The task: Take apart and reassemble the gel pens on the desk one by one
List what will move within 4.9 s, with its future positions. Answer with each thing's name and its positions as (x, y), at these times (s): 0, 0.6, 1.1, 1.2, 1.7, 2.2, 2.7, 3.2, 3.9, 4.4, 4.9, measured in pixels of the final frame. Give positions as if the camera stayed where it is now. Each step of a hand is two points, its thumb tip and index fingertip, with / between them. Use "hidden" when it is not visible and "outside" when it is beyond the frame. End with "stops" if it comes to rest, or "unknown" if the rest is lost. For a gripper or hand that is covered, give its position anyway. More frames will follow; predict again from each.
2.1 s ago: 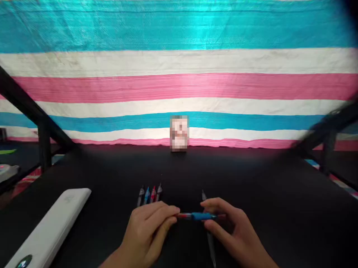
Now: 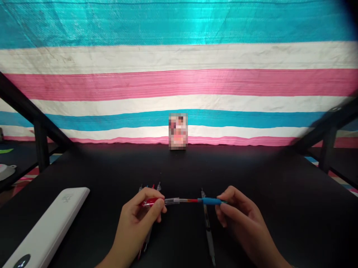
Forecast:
red gel pen with blue grip: (182, 201) (185, 200) (184, 202) (183, 204) (181, 213) (179, 211) (179, 213) (181, 219) (167, 205) (162, 227) (162, 225)
left hand: (162, 196)/(163, 202) (160, 196)/(161, 204) (161, 197)/(163, 204) (163, 198)/(165, 204) (170, 208)/(170, 211) (169, 206)/(170, 210) (170, 207)/(169, 210) (173, 218)/(174, 219) (163, 195)/(165, 190) (166, 198)/(162, 185) (165, 195)/(160, 183)
right hand: (219, 201)/(221, 205) (226, 202)/(229, 203) (225, 202)/(229, 205) (220, 206)/(222, 208) (206, 215)/(202, 217) (210, 213)/(207, 216) (209, 216)/(205, 219) (207, 212)/(217, 235) (208, 213)/(200, 224) (205, 212)/(200, 220) (206, 212)/(200, 220)

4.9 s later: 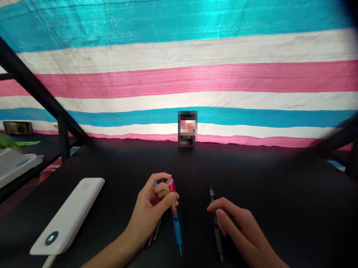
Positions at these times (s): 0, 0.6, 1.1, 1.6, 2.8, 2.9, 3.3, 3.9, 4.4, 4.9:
red gel pen with blue grip: (175, 216) (173, 211) (169, 207) (172, 208) stops
black gel pen with gray grip: (216, 223) (216, 223) (216, 223) (216, 223) (195, 217) (194, 216) (193, 216) (200, 204) (196, 204) (193, 201)
left hand: (176, 189)/(170, 178) (175, 186)/(168, 173) (173, 190)/(175, 174) (194, 222)/(219, 216) (197, 214)/(191, 212) (197, 215)/(191, 216) (197, 217)/(188, 221) (180, 205)/(188, 200) (181, 202)/(185, 200) (181, 200)/(181, 197)
right hand: (216, 208)/(210, 216) (216, 209)/(211, 217) (216, 210)/(211, 215) (238, 197)/(230, 194) (207, 215)/(210, 231) (207, 215)/(208, 227) (208, 218)/(207, 220) (217, 204)/(217, 206) (215, 201)/(220, 221) (218, 199)/(219, 211)

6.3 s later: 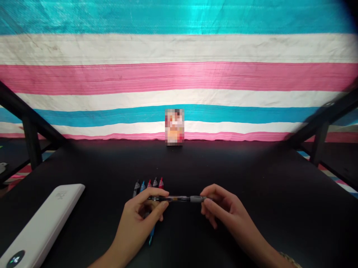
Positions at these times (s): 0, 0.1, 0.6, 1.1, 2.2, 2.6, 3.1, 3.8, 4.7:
black gel pen with gray grip: (180, 199) (180, 199) (185, 194) (186, 194) (180, 204) (178, 199) (178, 200) (177, 204) (178, 209)
left hand: (167, 202)/(168, 197) (166, 201)/(167, 196) (161, 194)/(162, 193) (161, 193)/(163, 193) (167, 199)/(169, 201) (165, 193)/(166, 198) (165, 193)/(165, 197) (165, 195)/(166, 199) (167, 198)/(167, 199)
right hand: (202, 197)/(200, 201) (203, 195)/(200, 203) (218, 194)/(222, 197) (222, 195)/(225, 196) (202, 206)/(201, 213) (204, 203)/(201, 190) (206, 202)/(202, 208) (201, 208)/(202, 216) (195, 204)/(210, 232)

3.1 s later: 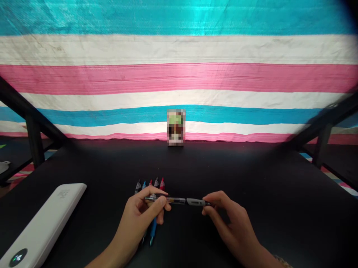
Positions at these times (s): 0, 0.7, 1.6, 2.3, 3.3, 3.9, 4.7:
red gel pen with blue grip: (155, 219) (155, 219) (155, 219) (155, 219) (155, 219) (155, 219) (166, 213)
black gel pen with gray grip: (180, 201) (179, 204) (180, 210) (168, 226) (164, 211) (163, 214) (170, 207)
black gel pen with gray grip: (137, 190) (137, 190) (137, 190) hidden hidden hidden (144, 205)
blue gel pen: (144, 185) (144, 185) (144, 185) (144, 185) (144, 185) (144, 185) (149, 205)
red gel pen with pink grip: (150, 183) (150, 183) (150, 183) (150, 183) (150, 183) (150, 183) (154, 204)
black gel pen with gray grip: (156, 182) (156, 182) (156, 182) (156, 182) (156, 182) (156, 182) (161, 205)
left hand: (166, 194)/(167, 198) (167, 195)/(167, 199) (169, 199)/(169, 199) (167, 192)/(164, 182) (163, 182)/(161, 172) (167, 194)/(173, 184) (161, 250)/(174, 218)
right hand: (208, 203)/(204, 209) (203, 209)/(203, 217) (197, 205)/(212, 233) (204, 202)/(195, 213) (208, 196)/(201, 205) (221, 184)/(214, 189) (235, 205)/(223, 211)

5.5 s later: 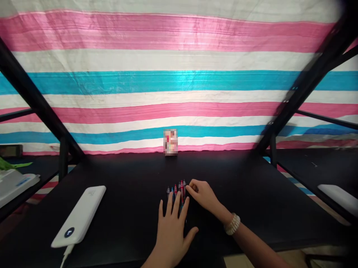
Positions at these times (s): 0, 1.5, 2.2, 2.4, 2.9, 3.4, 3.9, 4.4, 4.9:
black gel pen with gray grip: (168, 195) (168, 205) (168, 205) (168, 205) (167, 208) (166, 208) (166, 207) (164, 196) (169, 192)
red gel pen with pink grip: (176, 195) (175, 204) stops
black gel pen with gray grip: (180, 191) (179, 204) stops
left hand: (190, 225)/(190, 198) (174, 224)/(179, 201) (161, 210)/(173, 205) (160, 208)/(171, 206) (158, 208)/(169, 209) (158, 208)/(169, 209) (158, 207)/(170, 207) (153, 195)/(165, 194) (166, 187)/(170, 191)
right hand: (187, 185)/(190, 192) (178, 160)/(176, 154) (189, 167)/(183, 158) (188, 167)/(181, 157) (179, 158)/(175, 151) (179, 156)/(177, 148) (180, 153)/(176, 143) (183, 171)/(177, 168) (181, 187)/(179, 195)

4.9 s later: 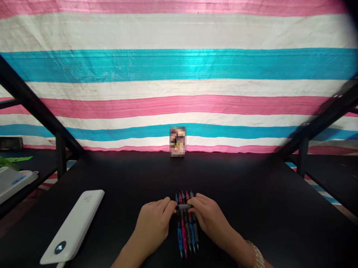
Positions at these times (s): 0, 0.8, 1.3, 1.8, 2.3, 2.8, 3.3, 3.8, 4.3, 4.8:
left hand: (172, 205)/(177, 207) (162, 211)/(163, 210) (163, 211)/(164, 211) (163, 211)/(163, 211) (160, 210)/(162, 211) (152, 208)/(154, 209) (157, 209)/(159, 209) (162, 212)/(162, 211) (159, 209)/(160, 209) (157, 209)/(160, 208)
right hand: (190, 203)/(188, 214) (196, 204)/(191, 215) (198, 204)/(197, 217) (200, 204)/(197, 212) (199, 205)/(198, 210) (214, 202)/(214, 207) (210, 205)/(209, 209) (199, 211)/(195, 213) (197, 212)/(194, 210) (194, 217)/(190, 211)

